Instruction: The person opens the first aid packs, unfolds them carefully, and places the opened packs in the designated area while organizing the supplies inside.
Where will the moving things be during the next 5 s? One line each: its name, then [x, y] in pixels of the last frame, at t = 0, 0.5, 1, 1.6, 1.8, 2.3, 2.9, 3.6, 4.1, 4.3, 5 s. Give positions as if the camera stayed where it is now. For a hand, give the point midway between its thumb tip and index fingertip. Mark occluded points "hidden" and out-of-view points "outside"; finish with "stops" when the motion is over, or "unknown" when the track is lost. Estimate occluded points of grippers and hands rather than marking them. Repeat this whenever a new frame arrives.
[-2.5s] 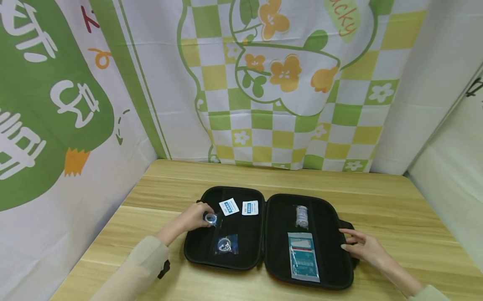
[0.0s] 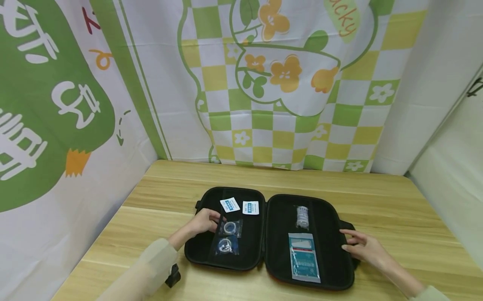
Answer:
white and blue wipe packet: [229, 206] [229, 206] [229, 206] [229, 206] [230, 206] [230, 205] [231, 205] [230, 206] [218, 200] [215, 198] [210, 200]
left hand: [225, 223] [222, 217] [222, 202] [229, 203] [230, 204] [230, 204] [229, 205] [228, 199] [217, 192] [214, 190] [209, 192]

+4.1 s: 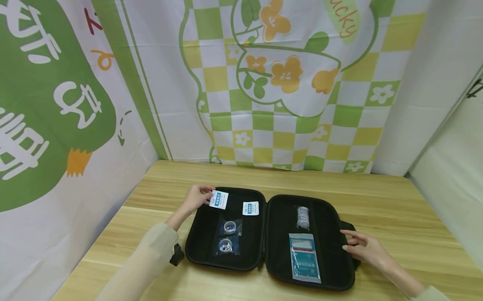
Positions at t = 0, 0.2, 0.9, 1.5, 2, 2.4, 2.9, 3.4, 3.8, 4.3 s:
white and blue wipe packet: [219, 200] [216, 198] [211, 200] [214, 205] [214, 207] [218, 207] [225, 210] [230, 212] stops
left hand: [218, 192] [215, 190] [210, 193] [213, 198] [212, 201] [216, 202] [223, 204] stops

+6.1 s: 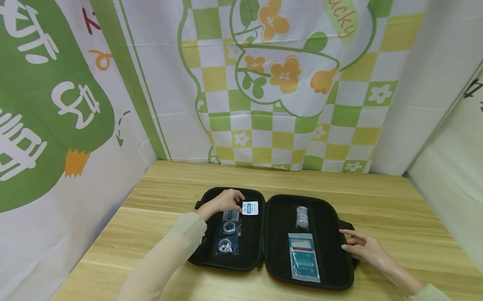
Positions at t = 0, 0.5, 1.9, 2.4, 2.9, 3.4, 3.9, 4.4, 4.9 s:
white and blue wipe packet: [250, 207] [250, 208] [249, 209] [249, 210] [247, 207] [240, 202] [228, 197] [217, 196] [211, 196]
left hand: [247, 205] [250, 206] [248, 206] [249, 203] [247, 199] [239, 195] [227, 190] [217, 188] [210, 188]

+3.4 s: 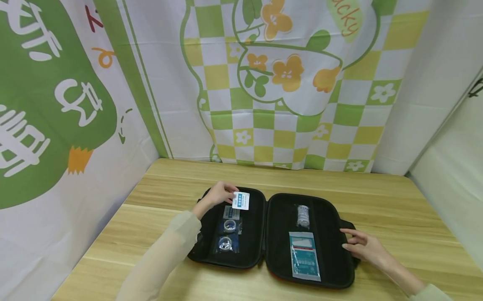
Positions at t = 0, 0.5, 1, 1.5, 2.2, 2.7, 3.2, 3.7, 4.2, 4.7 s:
white and blue wipe packet: [241, 201] [230, 195] [219, 194] [213, 194] [215, 197] [217, 197] [221, 200] [228, 200] [230, 201] [232, 201]
left hand: [240, 193] [228, 189] [219, 186] [212, 187] [213, 191] [213, 191] [219, 193] [225, 195] stops

